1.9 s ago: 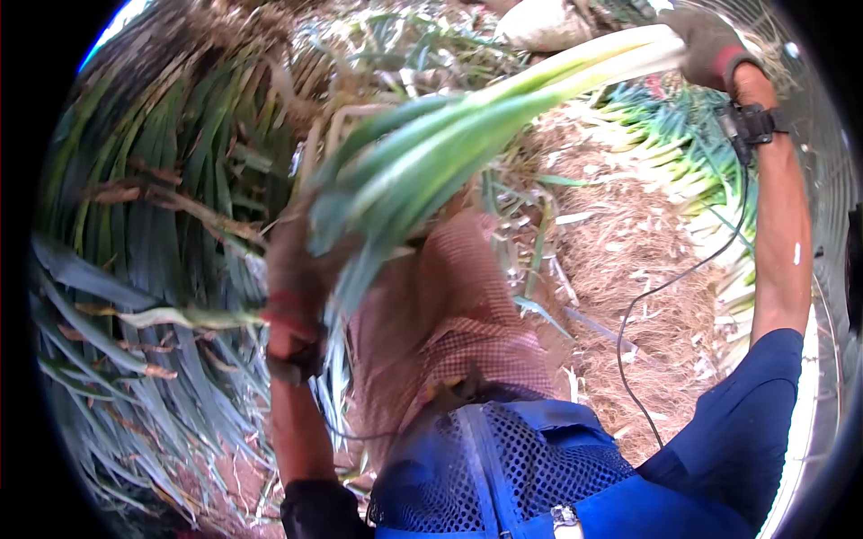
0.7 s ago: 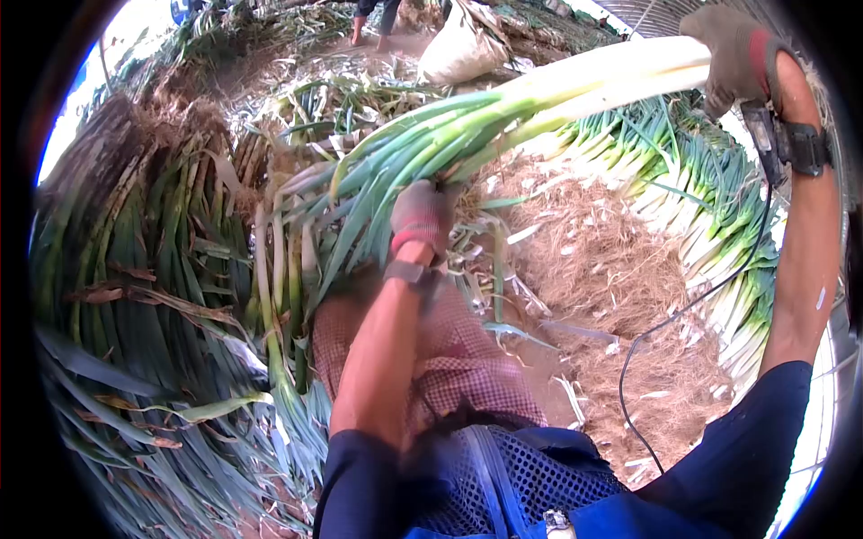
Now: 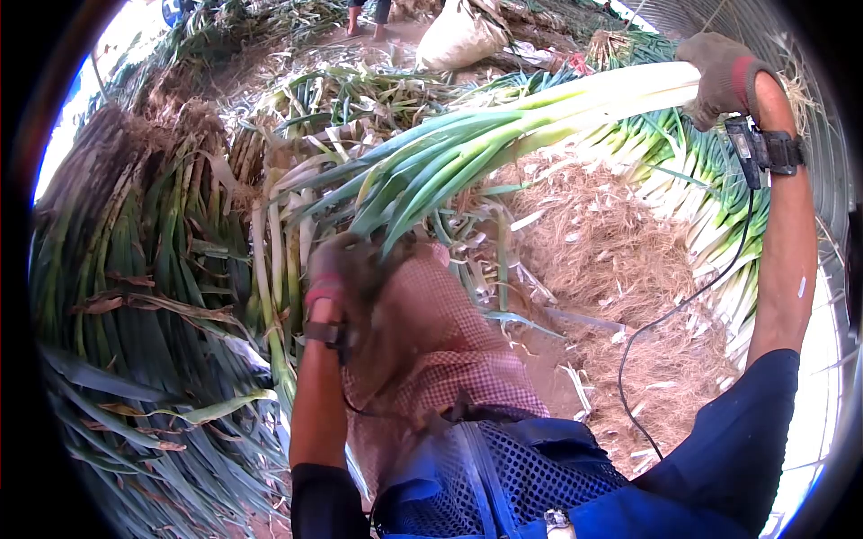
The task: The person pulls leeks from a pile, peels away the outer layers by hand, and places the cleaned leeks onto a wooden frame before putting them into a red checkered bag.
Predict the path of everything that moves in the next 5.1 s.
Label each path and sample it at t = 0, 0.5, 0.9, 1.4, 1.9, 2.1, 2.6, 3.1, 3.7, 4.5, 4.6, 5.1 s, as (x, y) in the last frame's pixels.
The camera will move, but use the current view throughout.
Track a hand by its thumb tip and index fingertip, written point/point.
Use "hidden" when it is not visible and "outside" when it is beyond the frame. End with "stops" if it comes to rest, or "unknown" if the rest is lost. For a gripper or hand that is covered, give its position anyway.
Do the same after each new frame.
bunch of leeks: (519, 128) (521, 139) (503, 151) (514, 146) (498, 148) (513, 130) (618, 140) (769, 121) (776, 276) hidden hidden hidden
left hand: (369, 238)/(367, 238) (500, 180)/(482, 179) (618, 261)/(615, 264) (466, 160)/(449, 148) (628, 340)/(619, 341) (547, 296)/(537, 283) (503, 101)/(493, 83) (776, 96)/(783, 105) (420, 238)/(410, 219) (295, 312)/(285, 301) (306, 309)/(298, 301) (305, 292)/(293, 291)
right hand: (710, 128)/(696, 79) (686, 127)/(685, 93) (650, 122)/(630, 78) (664, 123)/(648, 91) (644, 121)/(632, 93) (675, 93)/(659, 61) (696, 192)/(692, 174) (761, 218)/(767, 226) (738, 285)/(747, 292) (334, 248)/(342, 242) (315, 261)/(326, 255) (361, 146)/(361, 151)

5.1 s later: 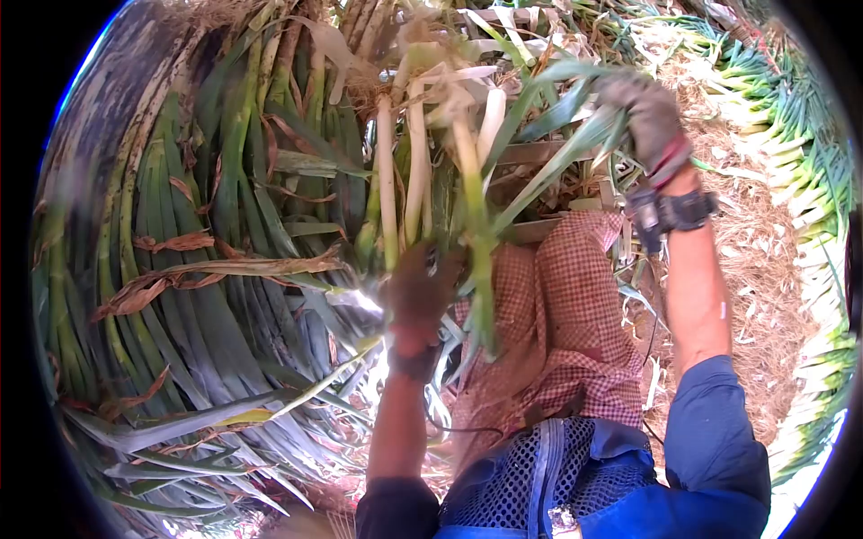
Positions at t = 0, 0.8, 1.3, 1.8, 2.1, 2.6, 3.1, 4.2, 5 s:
bunch of leeks: (431, 216) (453, 186) (503, 310) (425, 233) (419, 234) (423, 234) (377, 249) (292, 346) (296, 327)
left hand: (454, 251)/(433, 240) (505, 202)/(510, 196) (487, 367)/(487, 334) (412, 262)/(386, 244) (415, 269)/(402, 252) (412, 255)/(415, 239) (386, 262)/(384, 254) (324, 343)/(313, 334) (342, 337)/(330, 326)
right hand: (606, 78)/(598, 84) (690, 126)/(675, 128) (516, 190)/(498, 195) (419, 194)/(423, 188) (408, 186)/(414, 188) (419, 196)/(410, 198) (460, 204)/(453, 206) (550, 91)/(547, 113) (488, 166)/(478, 175)

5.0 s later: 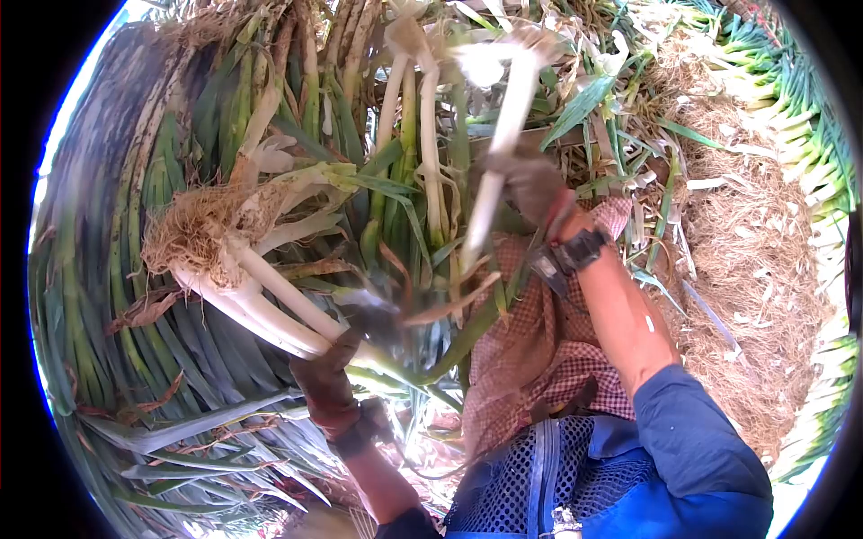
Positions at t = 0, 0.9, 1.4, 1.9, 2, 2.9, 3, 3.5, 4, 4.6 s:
bunch of leeks: (303, 327) (508, 225) (478, 230) (333, 413) (333, 420) (337, 365) (350, 361) (467, 268) (530, 280) (601, 330)
left hand: (349, 335)/(337, 325) (504, 291)/(505, 260) (519, 265)/(417, 220) (420, 438)/(373, 403) (431, 470)/(378, 418) (403, 420)/(387, 379) (407, 410)/(387, 353) (497, 340)/(453, 294) (537, 339)/(503, 296) (579, 351)/(577, 310)
right hand: (483, 156)/(475, 166) (507, 241)/(502, 206) (467, 245)/(450, 234) (566, 456)/outside (448, 417)/(343, 30) (783, 136)/(783, 147) (729, 280)/(726, 274) (700, 130)/(680, 4) (783, 77)/(784, 66) (636, 320)/(626, 302)

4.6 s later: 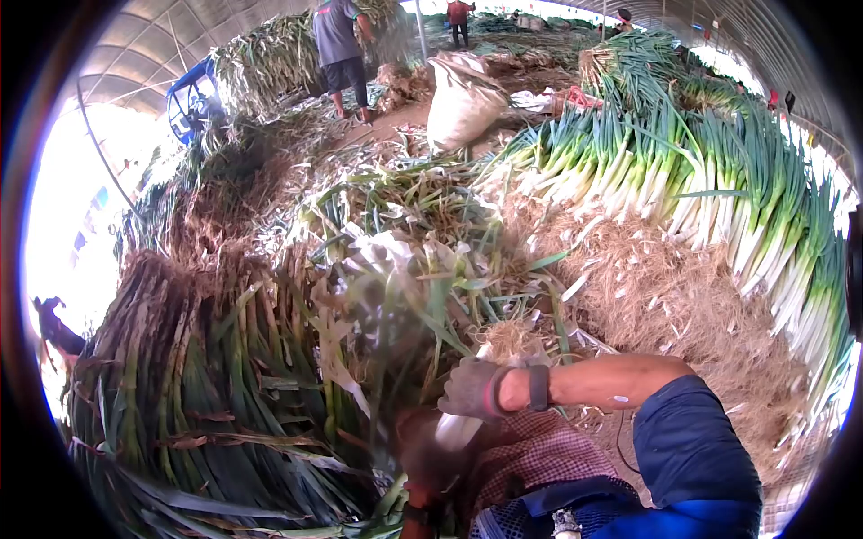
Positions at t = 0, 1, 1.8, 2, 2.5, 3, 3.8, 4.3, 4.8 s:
bunch of leeks: (461, 420) (410, 148) (432, 255) (417, 289) (449, 284) (462, 254) (494, 240) (499, 236) (506, 246)
left hand: (462, 442)/(441, 416) (394, 433)/(369, 418) (438, 304)/(431, 321) (409, 315)/(423, 320) (618, 460)/(606, 454) (346, 420)/(342, 424) (449, 299)/(432, 312) (483, 332)/(459, 341) (381, 411)/(376, 416)
right hand: (477, 403)/(460, 396) (597, 44)/(569, 16) (597, 164)/(548, 115) (573, 211)/(544, 165) (599, 183)/(567, 135) (650, 171)/(614, 109) (698, 155)/(677, 110) (695, 151)/(682, 119) (695, 146)/(688, 126)

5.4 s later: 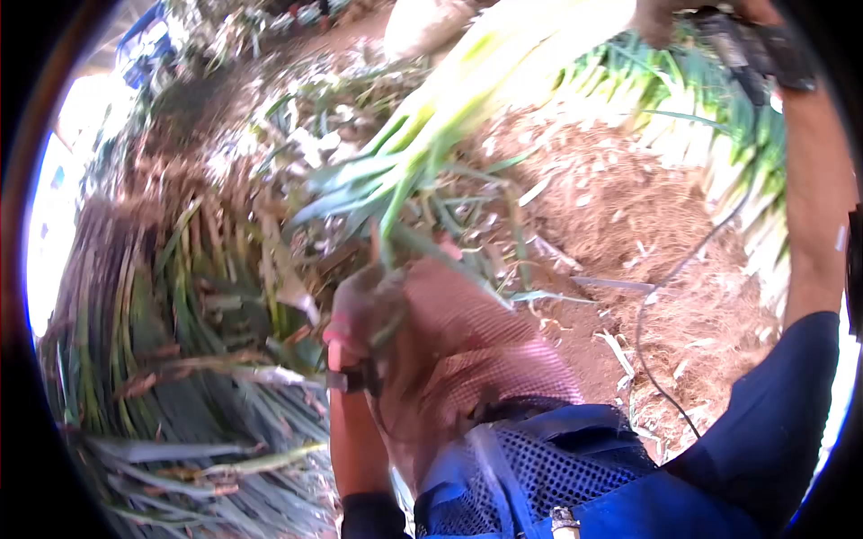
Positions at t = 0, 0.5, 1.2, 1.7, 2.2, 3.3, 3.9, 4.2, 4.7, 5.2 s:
bunch of leeks: (458, 101) (583, 171) (779, 204) hidden hidden hidden hidden hidden hidden hidden
bunch of leeks: hidden hidden hidden hidden hidden (337, 275) (326, 284) (342, 290) (344, 266) (319, 285)
left hand: (396, 268)/(397, 269) (383, 197)/(423, 181) (497, 205)/(481, 192) (313, 331)/(311, 330) (298, 290)/(289, 296) (343, 300)/(336, 298) (325, 303)/(335, 304) (342, 312)/(348, 314) (292, 274)/(262, 263) (323, 320)/(322, 310)
right hand: (661, 11)/(665, 6) (652, 172)/(656, 158) (760, 202)/(760, 229) (741, 199)/(753, 197) (416, 242)/(430, 242) (323, 190)/(322, 199) (313, 283)/(321, 289) (330, 258)/(325, 270) (334, 236)/(330, 244) (309, 260)/(302, 264)

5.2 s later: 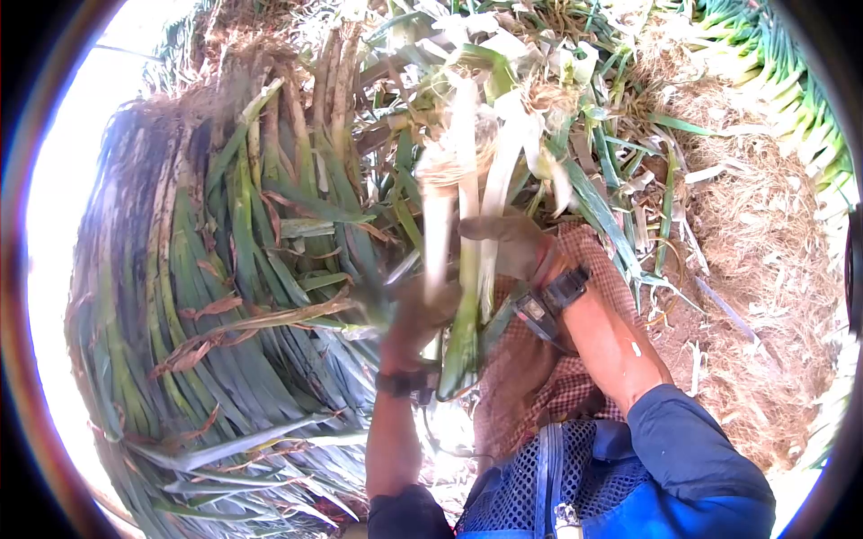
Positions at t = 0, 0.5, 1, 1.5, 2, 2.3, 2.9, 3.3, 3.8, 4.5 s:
bunch of leeks: (465, 249) (480, 294) (485, 314) (457, 337) (389, 384) (405, 366) (517, 365) (596, 20) (744, 77) (785, 128)
left hand: (459, 295)/(454, 270) (500, 310)/(445, 248) (482, 339)/(453, 309) (464, 385)/(431, 357) (430, 413)/(409, 389) (442, 391)/(430, 360) (555, 350)/(532, 314) (419, 344)/(396, 329) (511, 268)/(500, 240) (406, 291)/(402, 291)
right hand: (465, 221)/(446, 216) (490, 270)/(462, 280) (537, 292)/(464, 257) (476, 144)/(471, 156) (597, 126)/(598, 136) (619, 132)/(618, 69) (606, 301)/(592, 285) unknown

